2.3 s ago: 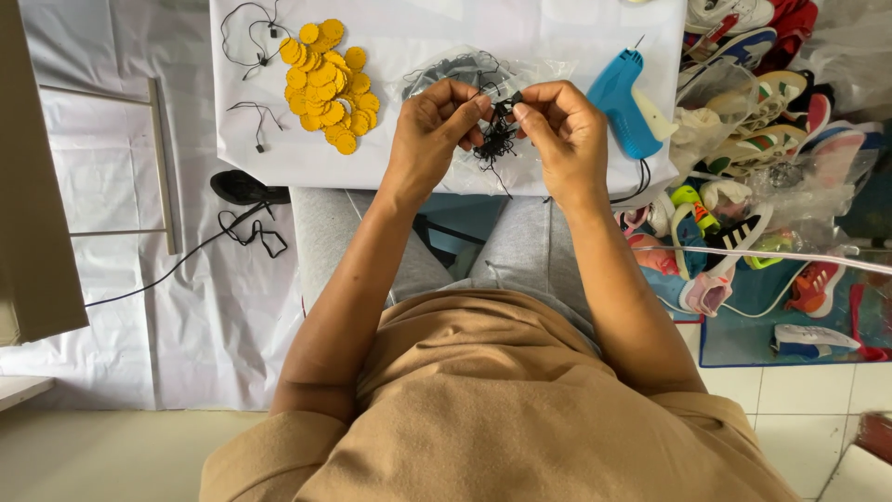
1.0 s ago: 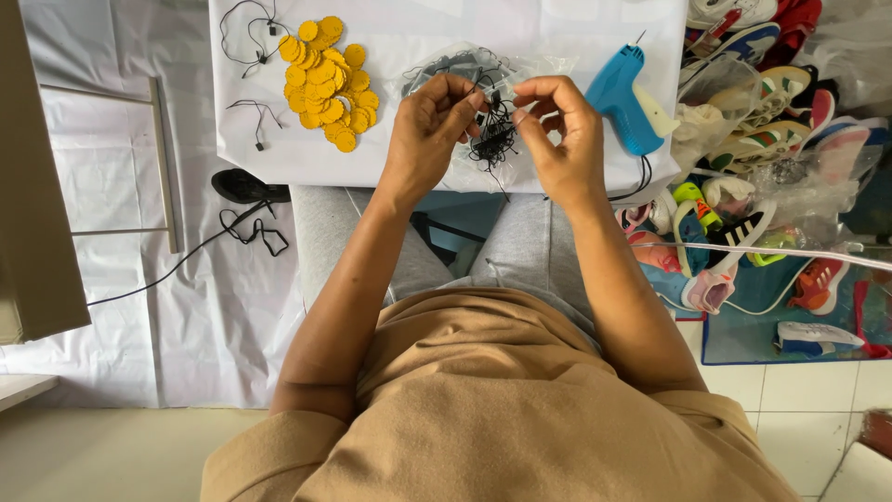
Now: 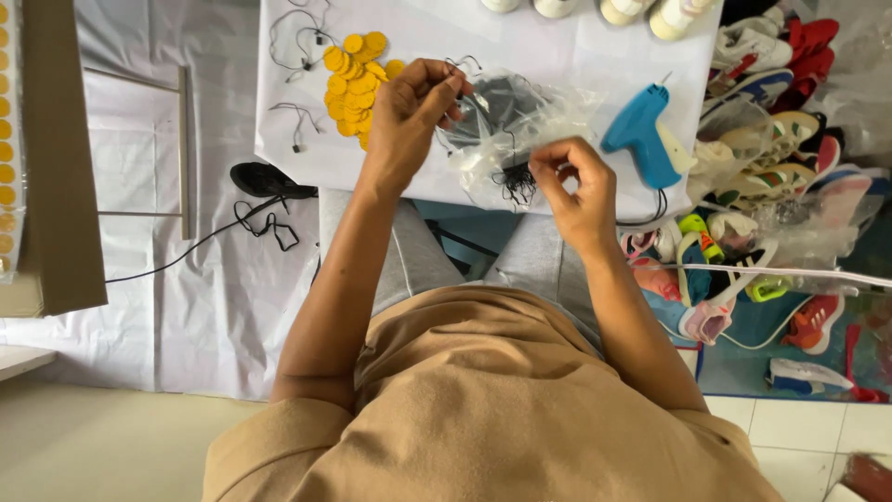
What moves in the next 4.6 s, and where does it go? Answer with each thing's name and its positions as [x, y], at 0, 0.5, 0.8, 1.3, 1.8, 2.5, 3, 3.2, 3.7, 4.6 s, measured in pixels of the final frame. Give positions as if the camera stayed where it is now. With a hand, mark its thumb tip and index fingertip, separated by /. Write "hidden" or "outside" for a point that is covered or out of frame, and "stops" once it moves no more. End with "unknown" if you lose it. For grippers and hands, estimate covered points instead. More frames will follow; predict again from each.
clear plastic bag of black string tags: [513, 123] [513, 123] [513, 123] [513, 123] [513, 123] [510, 101] [529, 112] [546, 115] [536, 141] [542, 155]
small bunch of black string tags: [466, 77] outside outside outside stops
left hand: [457, 81]/[462, 81] outside outside [330, 9]/outside [483, 155]/[452, 93] [477, 145]/[481, 119] [482, 115]/[486, 99] [490, 110]/[495, 97] [518, 121]/[496, 81] [469, 149]/[484, 97]
right hand: [534, 160]/[534, 160] [537, 176]/[534, 175] [533, 166]/[530, 164] [532, 164]/[529, 161] [589, 155]/[600, 136] [500, 162]/[495, 162] [575, 151]/[576, 115] [603, 150]/[646, 98] [569, 177]/[579, 147] [607, 168]/[614, 123]

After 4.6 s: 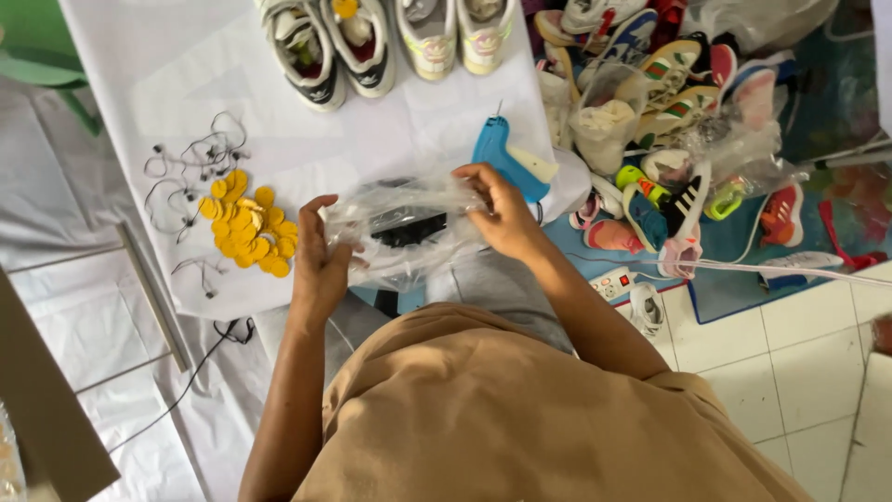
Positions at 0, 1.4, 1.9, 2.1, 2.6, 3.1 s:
clear plastic bag of black string tags: [404, 227] [417, 16] outside outside outside outside
left hand: [341, 247]/[331, 202] [376, 200]/[367, 160] [378, 209]/[376, 184] [374, 210]/[373, 187] [390, 213]/[392, 202] [424, 206]/[435, 212]
right hand: [468, 212]/[453, 175] outside unknown

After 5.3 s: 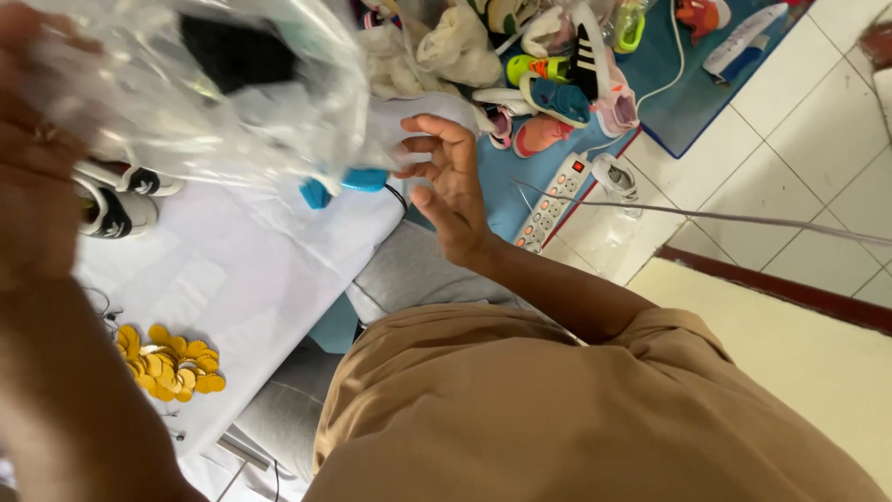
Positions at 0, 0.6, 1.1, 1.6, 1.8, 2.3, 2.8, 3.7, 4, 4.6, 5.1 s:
clear plastic bag of black string tags: [223, 77] [258, 192] [258, 237] [247, 260] [249, 248] [201, 236] [243, 256] [159, 226] outside outside outside
left hand: [22, 76]/[38, 13] [189, 214]/[170, 179] [231, 283]/[160, 280] [257, 299]/[243, 277] [249, 303]/[235, 275] [244, 292]/[231, 263] [177, 265]/[191, 247] [116, 254]/[155, 231] outside outside [250, 222]/[245, 211]
right hand: [418, 191]/[423, 123] [351, 262]/[331, 207] [312, 294]/[310, 259] [285, 325]/[277, 298] [313, 305]/[305, 281] [278, 256]/[273, 228] [283, 227]/[276, 205] [164, 160]/[151, 149] outside outside [318, 177]/[311, 136]

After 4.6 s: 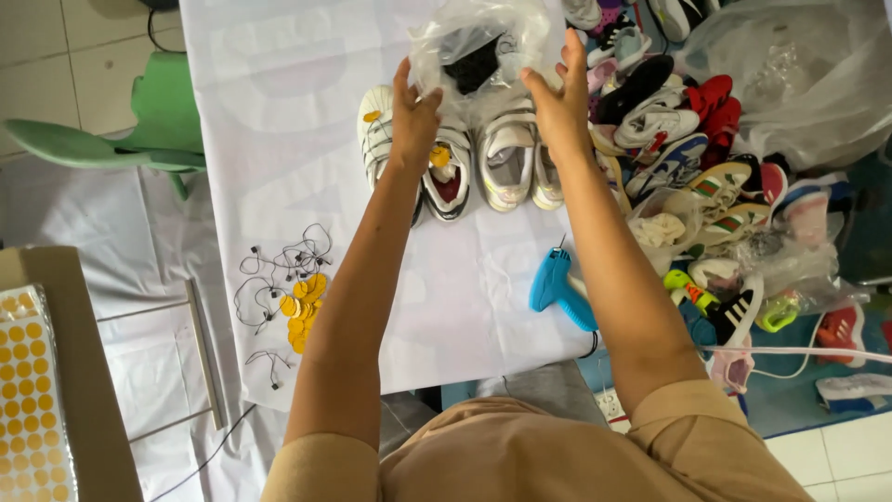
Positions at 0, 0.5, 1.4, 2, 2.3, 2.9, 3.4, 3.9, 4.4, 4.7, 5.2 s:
clear plastic bag of black string tags: [481, 56] [477, 78] [477, 78] [466, 42] [451, 46] [423, 53] stops
left hand: [436, 90]/[408, 58] [484, 281]/[487, 271] [495, 156]/[516, 141] [406, 35]/[413, 24] [397, 30]/[417, 13] [449, 97]/[454, 49] [504, 311]/[500, 315] [553, 333]/[560, 337] [619, 354]/[632, 356] [623, 338]/[626, 323] [628, 335]/[626, 327]
right hand: [529, 71]/[571, 32] [577, 300]/[596, 272] [601, 270]/[606, 247] [514, 232]/[519, 199] [514, 249]/[518, 215] [524, 278]/[525, 242] [569, 341]/[566, 319] [580, 360]/[583, 363] [646, 297]/[651, 288] [626, 290]/[611, 282] [611, 291]/[588, 293]

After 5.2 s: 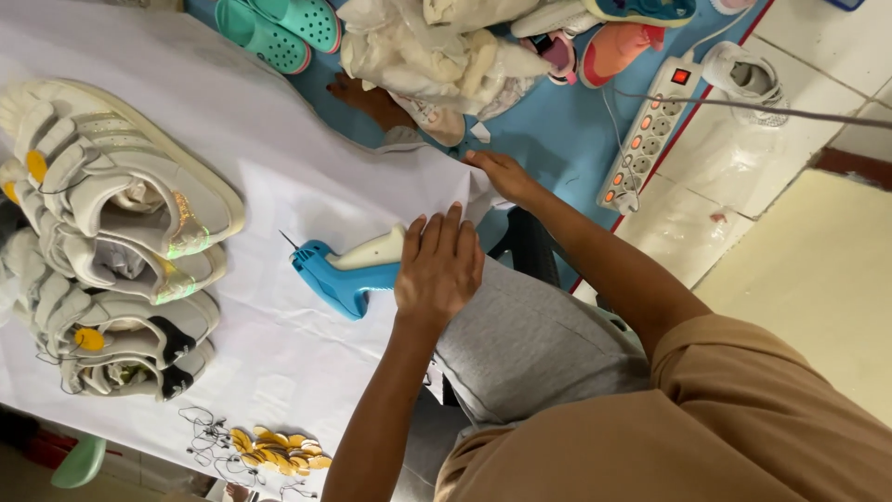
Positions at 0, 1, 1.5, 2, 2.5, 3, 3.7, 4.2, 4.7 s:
blue tagging gun: [343, 279] [307, 288] [306, 292] [306, 293] [317, 296] stops
left hand: [474, 235]/[467, 226] [395, 269]/[373, 234] [391, 268]/[372, 236] [391, 273]/[379, 241] [411, 316]/[392, 295] outside outside outside [388, 467]/[384, 467]
right hand: [461, 146]/[461, 153] [480, 148]/[474, 150] [478, 148]/[472, 148] [484, 146]/[473, 150] [493, 200]/[490, 176] [470, 249]/[464, 234] [432, 445]/[402, 432] outside outside

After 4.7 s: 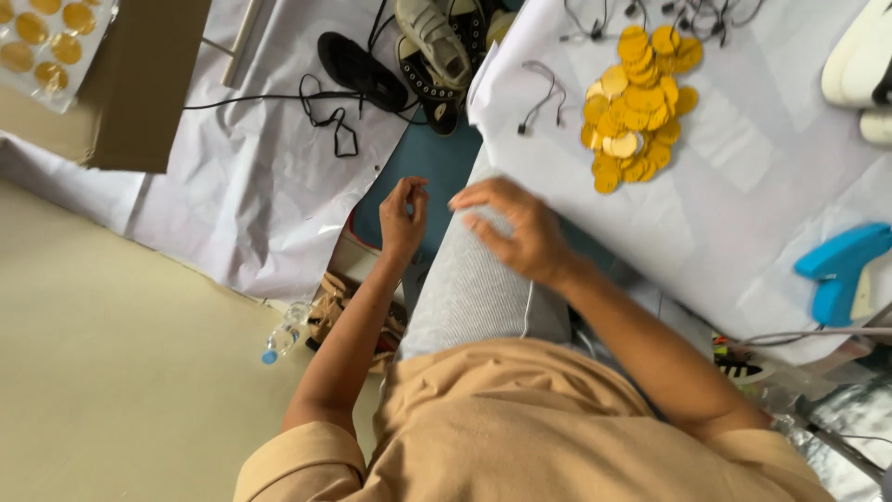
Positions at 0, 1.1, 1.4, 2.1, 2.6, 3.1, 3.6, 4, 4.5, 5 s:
white velcro sneaker with cream sole: [433, 38] [433, 38] [441, 47] [431, 45] outside outside [767, 186] [819, 227] [757, 244] [757, 244]
left hand: [417, 190]/[424, 186] [458, 106]/[461, 91] [458, 113]/[458, 96] [440, 59]/[425, 64] [502, 112]/[470, 143] [577, 119]/[557, 115] [541, 139]/[524, 138] [588, 152]/[572, 153] [531, 98]/[516, 102] outside
right hand: [464, 215]/[454, 207] [479, 146]/[468, 141] [482, 141]/[473, 142] [484, 145]/[478, 143] [487, 134]/[473, 76] [599, 167]/[604, 149] [682, 281]/[708, 281] [726, 295]/[756, 294] [657, 99]/[730, 21] outside

